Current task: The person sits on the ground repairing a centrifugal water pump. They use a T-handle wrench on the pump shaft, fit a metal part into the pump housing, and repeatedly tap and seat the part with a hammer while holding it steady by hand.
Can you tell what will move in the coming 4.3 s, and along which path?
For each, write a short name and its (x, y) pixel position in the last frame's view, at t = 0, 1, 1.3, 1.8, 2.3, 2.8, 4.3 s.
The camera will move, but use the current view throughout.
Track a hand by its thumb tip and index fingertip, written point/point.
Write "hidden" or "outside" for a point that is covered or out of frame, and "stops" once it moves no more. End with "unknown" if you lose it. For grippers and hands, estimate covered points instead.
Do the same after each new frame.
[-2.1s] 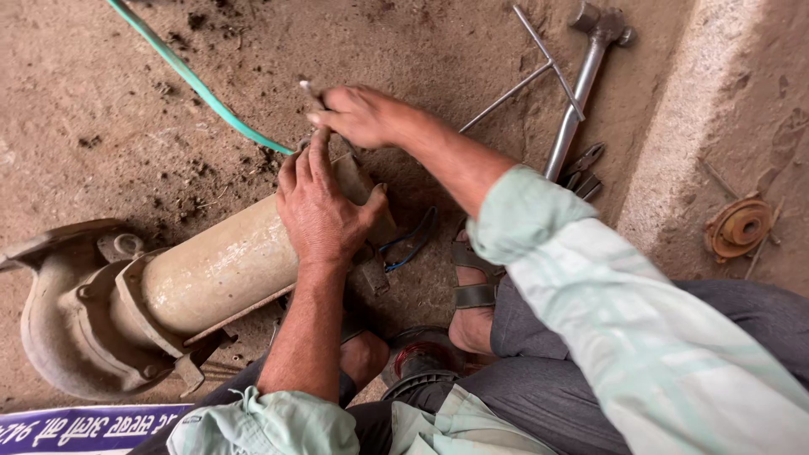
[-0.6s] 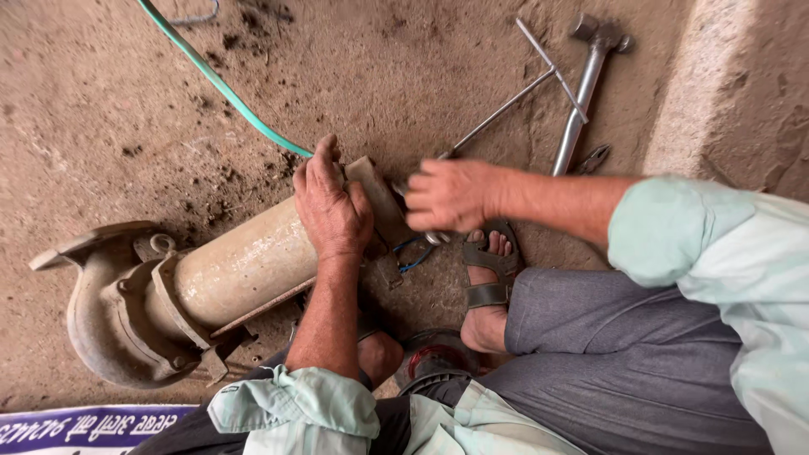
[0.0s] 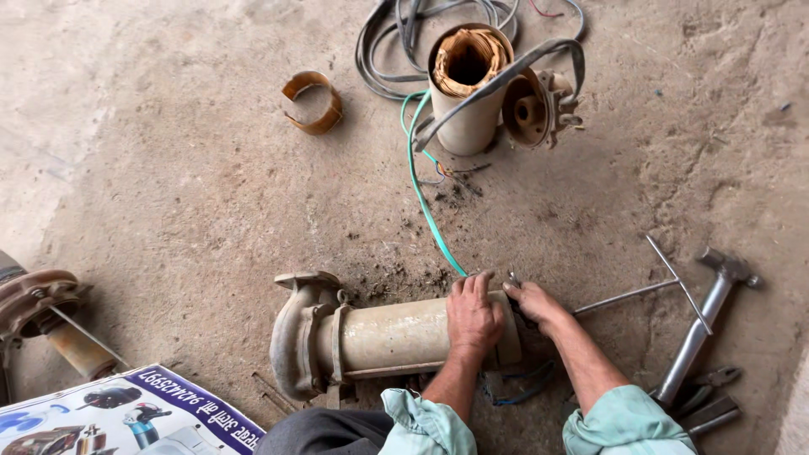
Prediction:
silver spanner: (514, 281) (511, 283) (520, 282) (513, 274) (515, 275) (514, 272) (556, 268)
right hand: (498, 279)/(497, 296) (498, 275)/(493, 291) (502, 285)/(503, 289) (498, 278)/(497, 265) (499, 276)/(500, 265) (497, 274)/(496, 269) (540, 262)/(544, 265)

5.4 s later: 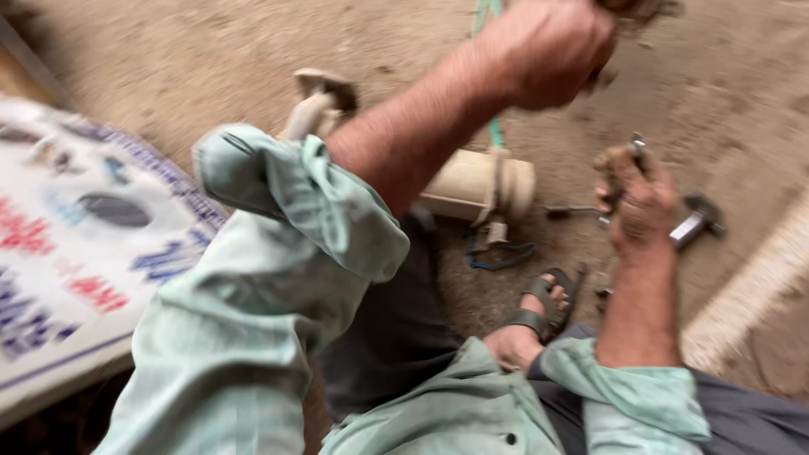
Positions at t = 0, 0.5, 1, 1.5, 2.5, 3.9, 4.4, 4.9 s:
beige pump body: (449, 181) (449, 181) (449, 181) (401, 152) (390, 168) (396, 162) stops
round rusty end cap: (521, 190) (521, 190) (521, 190) (521, 189) (564, 212) (515, 150) (352, 217) (269, 234)
silver spanner: (637, 154) (604, 294) (611, 268) stops
left hand: (580, 85)/(561, 78) (298, 238)/(296, 241) (295, 189)/(273, 182) (319, 134)/(284, 116) (311, 135)/(282, 115) (386, 188)/(378, 171) (345, 243)/(351, 239) (276, 248)/(283, 245)
right hand: (621, 160)/(615, 164) (591, 254)/(597, 256) (581, 186)/(577, 196) (534, 157)/(505, 171) (584, 219)/(576, 224) (547, 164)/(551, 160) (419, 204)/(419, 200) (587, 162)/(580, 172)

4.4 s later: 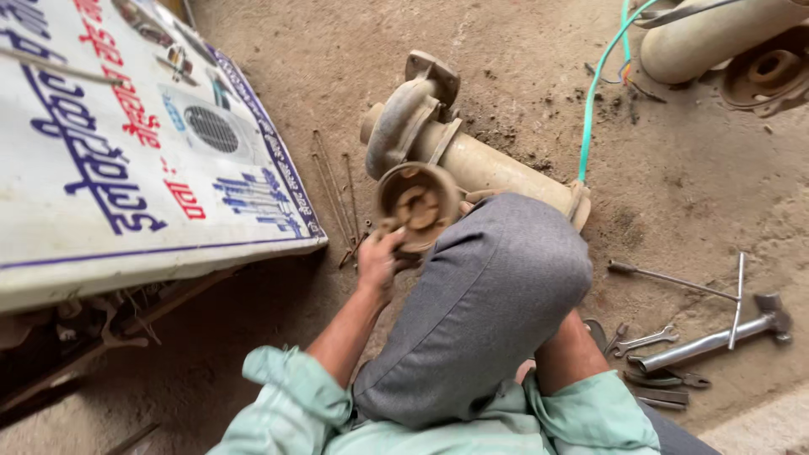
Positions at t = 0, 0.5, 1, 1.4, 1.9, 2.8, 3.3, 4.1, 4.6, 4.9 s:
beige pump body: (478, 164) (478, 164) (478, 164) (478, 164) (478, 164) (469, 169) (471, 171) (463, 173) (478, 170) (478, 170)
round rusty end cap: (417, 206) (330, 197) (328, 112) (342, 116) stops
dark-handled pliers: (670, 379) (670, 379) (670, 379) (670, 379) (670, 379) (670, 379) (670, 379) (680, 380) (731, 349) (718, 245)
left hand: (399, 228)/(404, 226) (330, 211)/(336, 211) (330, 124)/(330, 131) (358, 175)/(349, 170) (340, 209)/(325, 197) (375, 134)/(350, 102) (382, 129)/(362, 94) (384, 128)/(361, 100) (409, 111)/(399, 68) (581, 130)/(586, 88)
right hand: (484, 214)/(484, 211) (670, 228)/(658, 236) (677, 250)/(664, 254) (638, 246)/(632, 250) (640, 262)/(629, 266) (567, 213)/(555, 219) (578, 218)/(573, 229) (647, 381)/(653, 391) (693, 337)/(685, 336) (677, 246)/(666, 252)

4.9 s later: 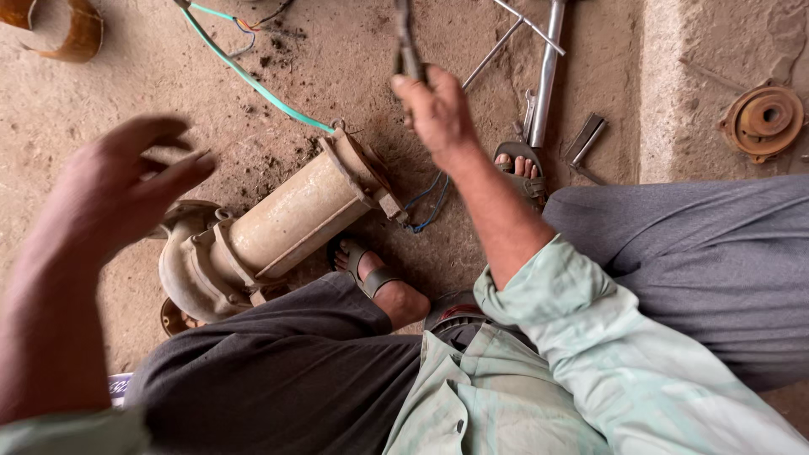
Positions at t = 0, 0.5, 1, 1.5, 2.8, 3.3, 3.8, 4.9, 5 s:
dark-handled pliers: (407, 53) (341, 89) (318, 120) (459, 229) (461, 245) stops
dark steel chisel: (583, 136) (583, 136) (583, 136) (586, 134) (367, 102) (369, 129) (371, 128) (368, 132) (372, 136)
left hand: (208, 167)/(179, 130) (355, 93)/(350, 101) (333, 119)/(328, 107) (476, 204)/(461, 213) (376, 100)/(367, 96) (366, 125)/(358, 115) (368, 119)/(356, 109) (367, 127)/(361, 124) (370, 127)/(364, 125)
right hand: (401, 85)/(409, 93) (368, 139)/(360, 116) (477, 52)/(481, 56) (595, 87)/(624, 84) (506, 46)/(515, 49) (545, 91)/(563, 85) (532, 86)/(540, 85) unknown

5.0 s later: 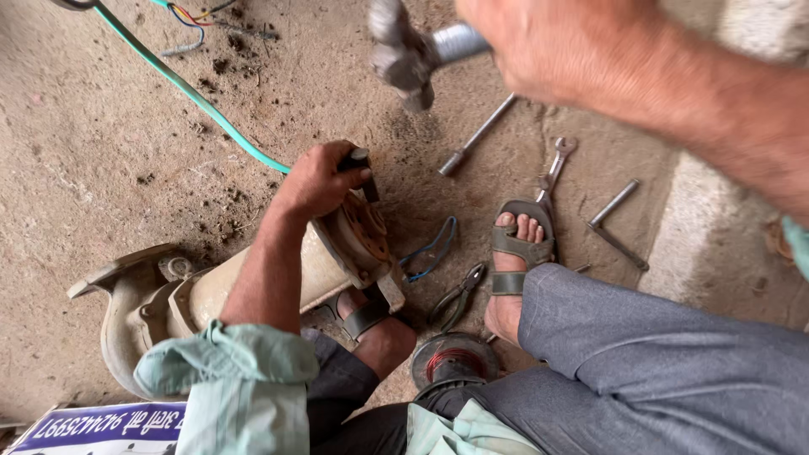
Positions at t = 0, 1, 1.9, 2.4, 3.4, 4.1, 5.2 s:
ball-peen hammer: hidden (414, 51) (415, 91) (409, 85) (414, 122) (417, 74) (473, 76)
dark steel chisel: (365, 176) (371, 184) (370, 184) (369, 185) (375, 203) (372, 191) (377, 193)
left hand: (366, 174)/(357, 166) (373, 185)/(362, 176) (371, 182)/(355, 182) (371, 184)/(360, 181) (377, 204)/(366, 197) (373, 190)/(360, 180) (377, 192)/(361, 191)

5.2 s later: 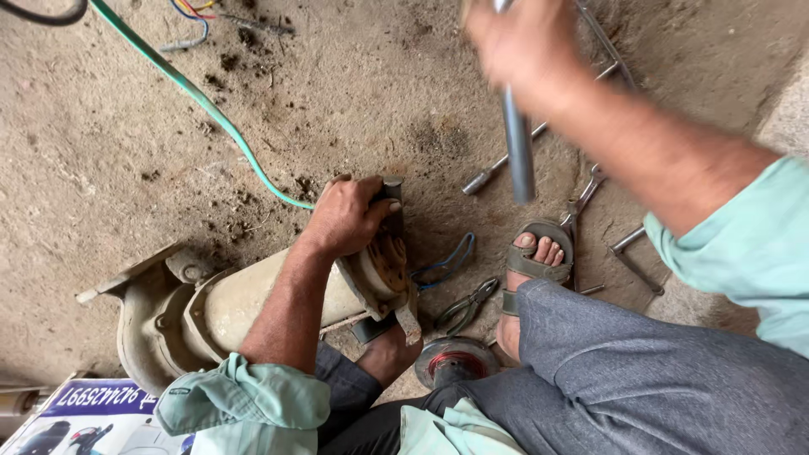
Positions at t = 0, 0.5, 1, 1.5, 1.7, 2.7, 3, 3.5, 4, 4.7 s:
ball-peen hammer: (513, 101) (502, 47) (566, 39) (496, 169) (499, 153) (445, 108) (554, 5) (572, 102) (574, 114) (490, 53)
left hand: (394, 206)/(377, 201) (393, 211)/(380, 204) (390, 206)/(387, 186) (396, 216)/(388, 197) (393, 222)/(384, 196) (396, 227)/(380, 212) (400, 225)/(385, 207) stops
right hand: (468, 101)/(462, 86) (479, 111)/(473, 109) (539, 68)/(556, 44) (506, 186)/(513, 173) (508, 172)/(518, 159) (464, 120)/(473, 115) (522, 19)/(525, 16) (525, 31)/(541, 27) (522, 23)/(528, 23) (494, 91)/(504, 72)

